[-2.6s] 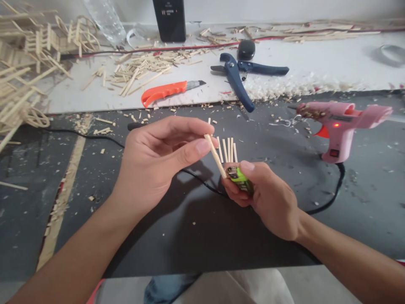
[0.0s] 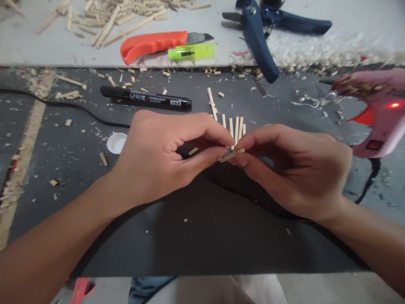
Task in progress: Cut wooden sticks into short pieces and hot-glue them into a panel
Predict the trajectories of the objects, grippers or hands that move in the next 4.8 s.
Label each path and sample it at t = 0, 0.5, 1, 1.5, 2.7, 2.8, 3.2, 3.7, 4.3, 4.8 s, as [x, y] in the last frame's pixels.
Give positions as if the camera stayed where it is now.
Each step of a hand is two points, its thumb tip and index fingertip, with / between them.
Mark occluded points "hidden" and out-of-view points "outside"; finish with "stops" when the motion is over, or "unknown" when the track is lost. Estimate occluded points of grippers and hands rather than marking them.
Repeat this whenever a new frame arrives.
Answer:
short wooden stick: [227, 152] [226, 149] [226, 151] [224, 153] [255, 189] [252, 187] [245, 166] [244, 173] [216, 122] hidden
short wooden stick: [233, 155] [231, 154] [231, 153] [230, 151] [275, 103] stops
left hand: [229, 149]/[239, 150] [229, 151]/[240, 151] [228, 152]/[237, 148] [232, 149]/[233, 149] [251, 191]/[227, 161] [251, 190]/[223, 162] [244, 157]/[221, 149] [238, 163]/[229, 164] [213, 107]/[199, 104] unknown
right hand: [236, 155]/[235, 157] [235, 154]/[231, 153] [235, 151]/[233, 149] [234, 150]/[232, 149] [248, 164]/[249, 165] [252, 160]/[248, 164] [253, 162]/[246, 154] [257, 163]/[251, 173] [266, 163]/[271, 174] [286, 163]/[298, 175]

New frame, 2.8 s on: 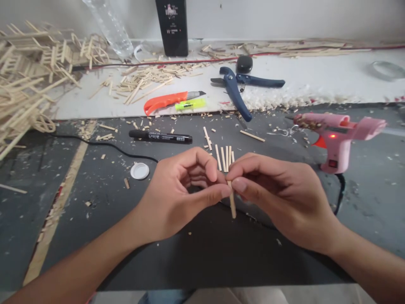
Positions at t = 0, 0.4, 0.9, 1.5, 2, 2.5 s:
short wooden stick: [232, 198] [228, 185] [229, 190] [207, 158] [148, 112] [147, 115]
left hand: [233, 201]/[212, 183] [227, 179]/[212, 174] [225, 183]/[220, 184] [205, 151]/[196, 148] [134, 105]/[120, 93] [137, 101]/[119, 89]
right hand: [230, 181]/[228, 184] [233, 182]/[227, 177] [235, 183]/[233, 190] [243, 182]/[243, 190] [258, 182]/[261, 189] [256, 174]/[268, 192]

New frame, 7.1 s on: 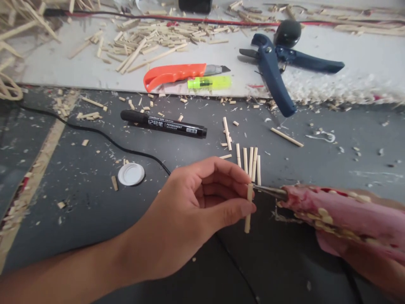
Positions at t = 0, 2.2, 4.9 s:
short wooden stick: [249, 208] [248, 203] [236, 183]
left hand: [258, 209]/[251, 188] [249, 202]/[248, 179] [238, 172]/[230, 157]

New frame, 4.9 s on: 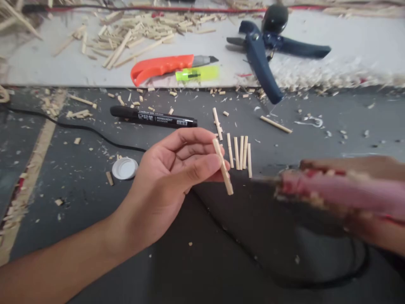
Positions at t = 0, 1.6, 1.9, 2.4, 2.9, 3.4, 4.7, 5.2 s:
short wooden stick: [223, 166] [232, 162] [232, 169] [232, 169] [233, 168] [233, 169] [242, 177] [241, 188]
short wooden stick: [276, 124] [292, 164] [250, 183] [238, 174] [237, 174] [237, 173] [245, 188] [243, 197]
left hand: [224, 156]/[216, 143] [226, 168]/[232, 166] [226, 170]/[232, 166] [223, 170]/[232, 167] [226, 169]/[233, 167] [230, 170]/[233, 166] [222, 177]/[242, 172] [208, 183]/[215, 187]

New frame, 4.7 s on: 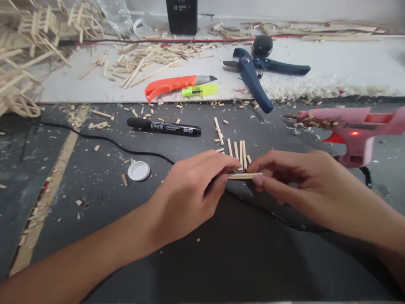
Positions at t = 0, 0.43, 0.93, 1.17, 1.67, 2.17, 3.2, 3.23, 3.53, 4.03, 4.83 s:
short wooden stick: [242, 175] [242, 185] [238, 187] [239, 189] [234, 185] [234, 191] [241, 159] [240, 155] [188, 133] [184, 113] [199, 140]
short wooden stick: [244, 177] [243, 188] [239, 190] [242, 191] [234, 188] [234, 194] [243, 162] [242, 159] [193, 134] [188, 119] [203, 141]
dark blue cutting pliers: [251, 69] [251, 69] [251, 69] [251, 69] [251, 69] [251, 69] [251, 69] [251, 69] [250, 50] [253, 123] [241, 161]
left hand: [225, 175]/[242, 171] [212, 182]/[219, 186] [222, 188]/[223, 194] [227, 187]/[230, 187] [223, 185]/[228, 189] unknown
right hand: [254, 180]/[254, 184] [253, 192]/[248, 191] [253, 187]/[250, 198] [247, 189]/[243, 197] [249, 187]/[244, 199] [249, 194]/[255, 210] [248, 77]/[264, 64] [250, 75]/[264, 67] [256, 67]/[269, 69] [258, 159]/[254, 155] [269, 186]/[258, 172]

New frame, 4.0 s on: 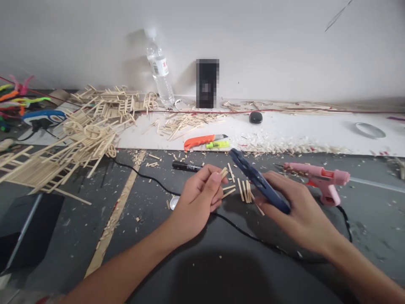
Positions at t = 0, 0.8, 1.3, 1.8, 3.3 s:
short wooden stick: [221, 173] [229, 186] [226, 185] [229, 183] [220, 183]
short wooden stick: [223, 176] [231, 186] [228, 186] [232, 186] [222, 184]
dark blue cutting pliers: [253, 176] [248, 196] [244, 194] [243, 184] [233, 135]
left hand: [221, 169]/[223, 186] [233, 183]/[237, 208] [229, 182]/[229, 205] [227, 181]/[229, 200] [222, 179]/[241, 171]
right hand: [258, 196]/[255, 193] [268, 215]/[260, 204] [268, 208]/[267, 211] [256, 204]/[267, 213] [238, 171]/[225, 174]

